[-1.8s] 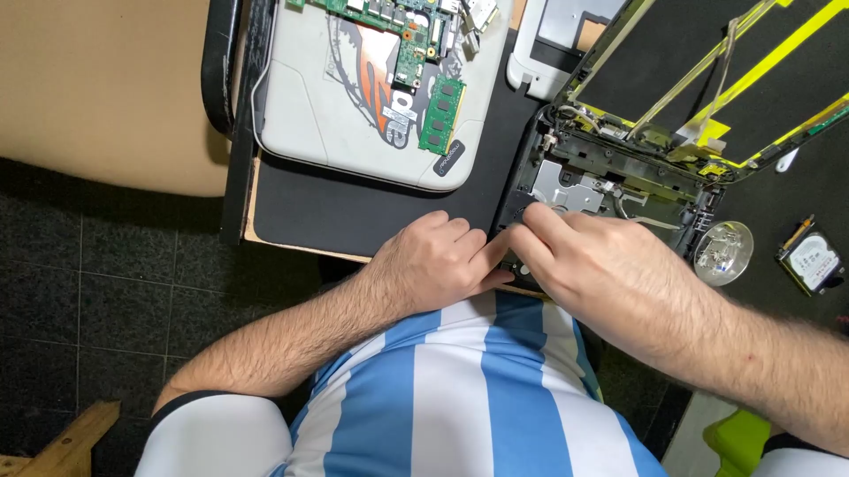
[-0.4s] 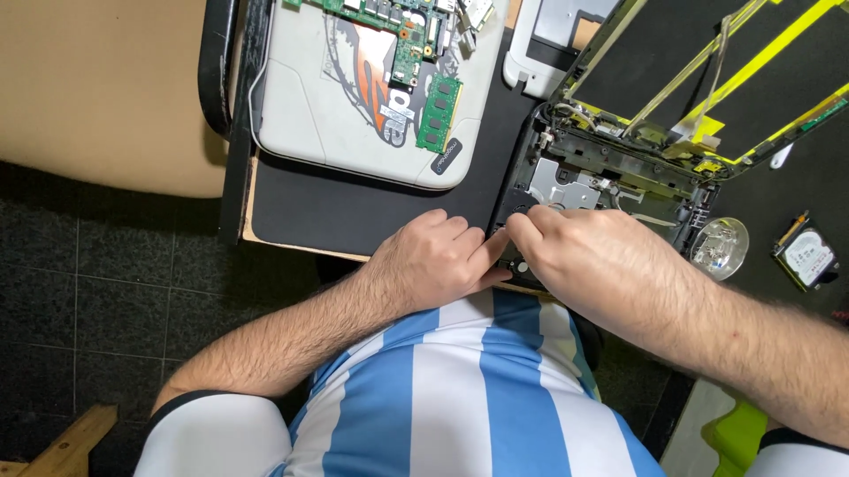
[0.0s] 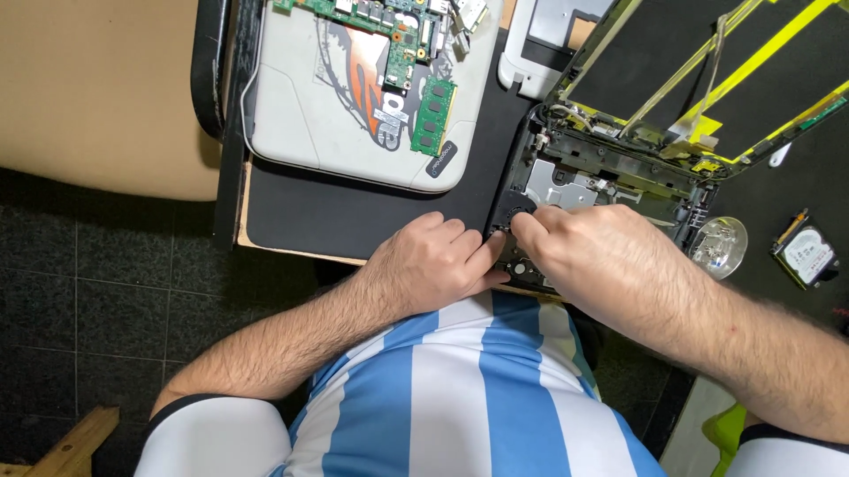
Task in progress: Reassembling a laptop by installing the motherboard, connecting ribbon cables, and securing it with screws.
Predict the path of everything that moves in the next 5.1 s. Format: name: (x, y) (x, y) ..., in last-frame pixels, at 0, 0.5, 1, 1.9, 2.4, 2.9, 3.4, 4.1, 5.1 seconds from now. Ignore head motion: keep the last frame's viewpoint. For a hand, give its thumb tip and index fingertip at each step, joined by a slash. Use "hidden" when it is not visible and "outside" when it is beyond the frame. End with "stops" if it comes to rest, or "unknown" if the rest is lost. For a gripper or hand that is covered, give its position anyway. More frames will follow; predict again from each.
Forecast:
green laptop motherboard: (369, 5) (369, 5) (369, 5) (369, 5) (369, 5) (369, 5) outside outside (604, 280)
left hand: (511, 273)/(493, 241) (510, 259)/(464, 265) (518, 271)/(508, 235) (519, 279)/(499, 269) (525, 283)/(497, 276) (508, 210)/(473, 222) outside outside (596, 235)/(623, 193)
right hand: (551, 244)/(550, 248) (526, 243)/(526, 264) (571, 258)/(564, 255) (707, 257)/(743, 245) (727, 267)/(746, 257) (680, 258)/(683, 263) (560, 247)/(562, 246) (535, 233)/(531, 226) (650, 284)/(639, 232)

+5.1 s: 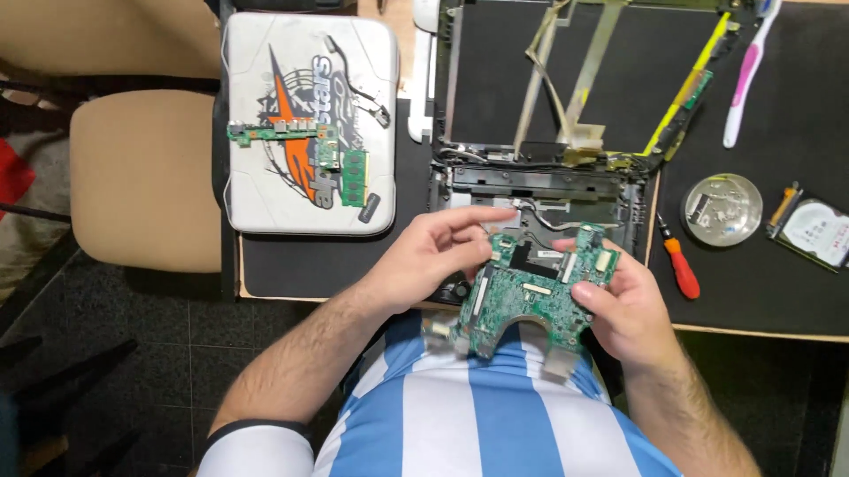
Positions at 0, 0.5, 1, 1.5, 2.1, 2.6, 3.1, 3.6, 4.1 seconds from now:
green laptop motherboard: (528, 291) (555, 262) (548, 264) (605, 261) (581, 263) (541, 238) (534, 224) (510, 213) (496, 223)
left hand: (485, 251)/(508, 211) (516, 306)/(511, 239) (527, 309)/(510, 262) (472, 243)/(492, 233) (488, 254)/(481, 266) (450, 257)/(463, 256) (430, 257)/(434, 262) (433, 265)/(438, 267) (429, 262)/(432, 262)
right hand: (568, 289)/(562, 242) (564, 312)/(601, 276) (552, 338)/(575, 283) (600, 329)/(628, 274) (583, 329)/(603, 275) (556, 300)/(562, 253) (564, 279)/(563, 232) (530, 263)/(529, 219) (502, 281)/(512, 228)

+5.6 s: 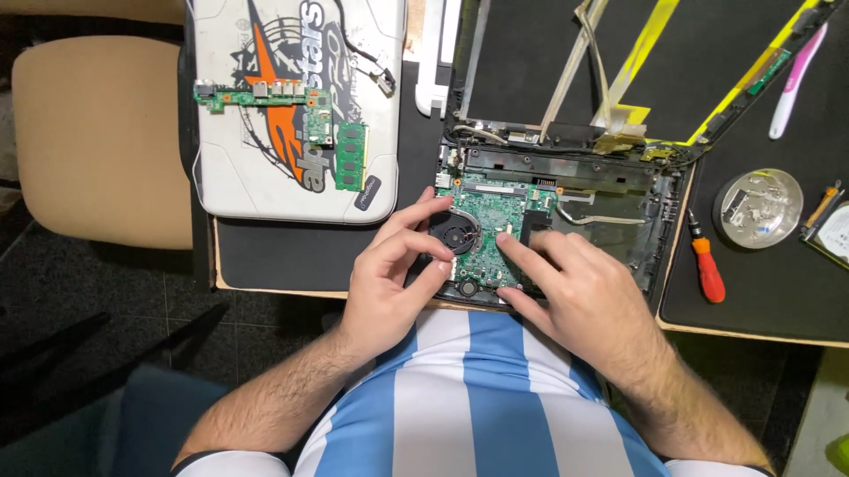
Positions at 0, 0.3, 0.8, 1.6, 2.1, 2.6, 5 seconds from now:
green laptop motherboard: (495, 232) (496, 231) (503, 212) (503, 213) (506, 214) (503, 219) (520, 206)
red and orange screwdriver: (707, 264) (707, 264) (707, 264) (707, 264) (707, 264) (707, 264) outside
gray cable with white connector: (592, 219) (592, 219) (592, 219) (586, 207) (583, 201) (565, 204) (599, 213)
left hand: (448, 261)/(450, 263) (468, 260)/(471, 250) (515, 289)/(543, 246) (525, 291)/(545, 250) (531, 282)/(538, 252) (526, 278)/(522, 261) outside/(764, 467)
right hand: (501, 291)/(505, 239) (501, 290)/(505, 241) (546, 269)/(541, 251) (569, 221)/(564, 211) (595, 226)/(594, 215) (551, 230)/(555, 226) outside

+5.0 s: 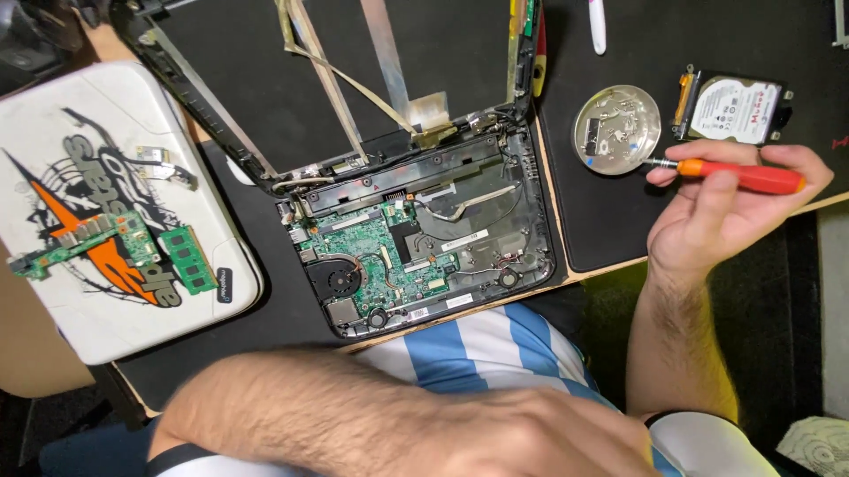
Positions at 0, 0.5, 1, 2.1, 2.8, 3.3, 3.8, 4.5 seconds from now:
red and orange screwdriver: (732, 174) (691, 159) (681, 148) (491, 248) (466, 260) (456, 266) (478, 298) (449, 309)
left hand: outside (409, 282)/(381, 294) (392, 284)/(366, 290) (409, 279)/(383, 259) (397, 263)/(388, 257) (398, 264)/(390, 258) (411, 326)/(396, 313) (408, 339)/(401, 308)
right hand: (726, 165)/(763, 157) (668, 146)/(715, 145) (658, 141)/(704, 138) (479, 252)/(528, 224) (452, 267)/(504, 237) (439, 274)/(496, 250) (463, 298)/(508, 277) (443, 311)/(462, 299)

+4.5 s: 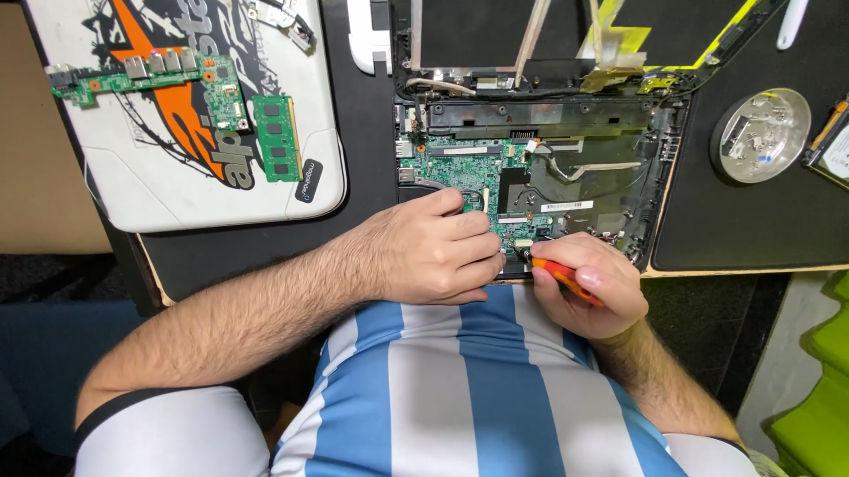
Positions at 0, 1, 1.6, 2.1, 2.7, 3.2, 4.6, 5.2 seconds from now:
red and orange screwdriver: (564, 277) (545, 279) (549, 278) (546, 284) (549, 282) (553, 280) (560, 285) outside
left hand: (499, 296)/(486, 261) (499, 311)/(486, 259) (500, 311)/(485, 258) (500, 309)/(484, 258) (506, 260)/(485, 255) (507, 259)/(487, 256) (524, 277)/(513, 262) (432, 241)/(433, 220)
right hand: (532, 276)/(573, 270) (523, 284)/(544, 299) (523, 274)/(561, 296) (526, 282)/(542, 286) (529, 280)/(556, 300) (532, 277)/(562, 302) (550, 288)/(539, 270) (846, 193)/outside

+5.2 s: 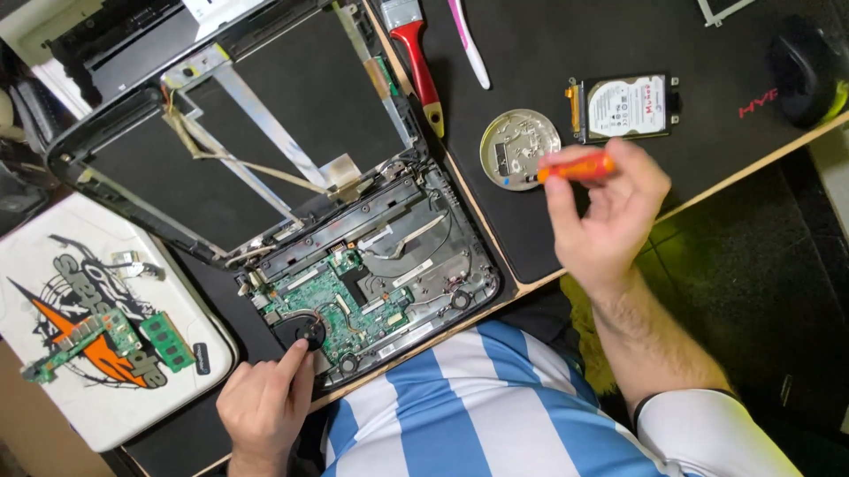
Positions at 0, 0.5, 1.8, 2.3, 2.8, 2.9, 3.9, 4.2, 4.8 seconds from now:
red and orange screwdriver: (574, 168) (553, 155) (588, 131) (378, 267) (317, 321) (316, 323) (314, 360) (315, 361) (325, 371)
left hand: (313, 357)/(302, 342) (302, 353)/(295, 342) (303, 363)/(299, 357) (308, 366)/(289, 362) (309, 347)/(303, 346) (310, 345)/(306, 345) (316, 339)/(311, 338) (315, 340)/(311, 340) (291, 399)/(299, 387)
right hand: (551, 177)/(605, 152) (536, 163)/(581, 145) (569, 134)/(637, 107) (373, 280)/(402, 231) (321, 333)/(329, 300) (321, 334)/(329, 304) (321, 359)/(314, 371) (324, 360)/(318, 374) (332, 374)/(326, 375)

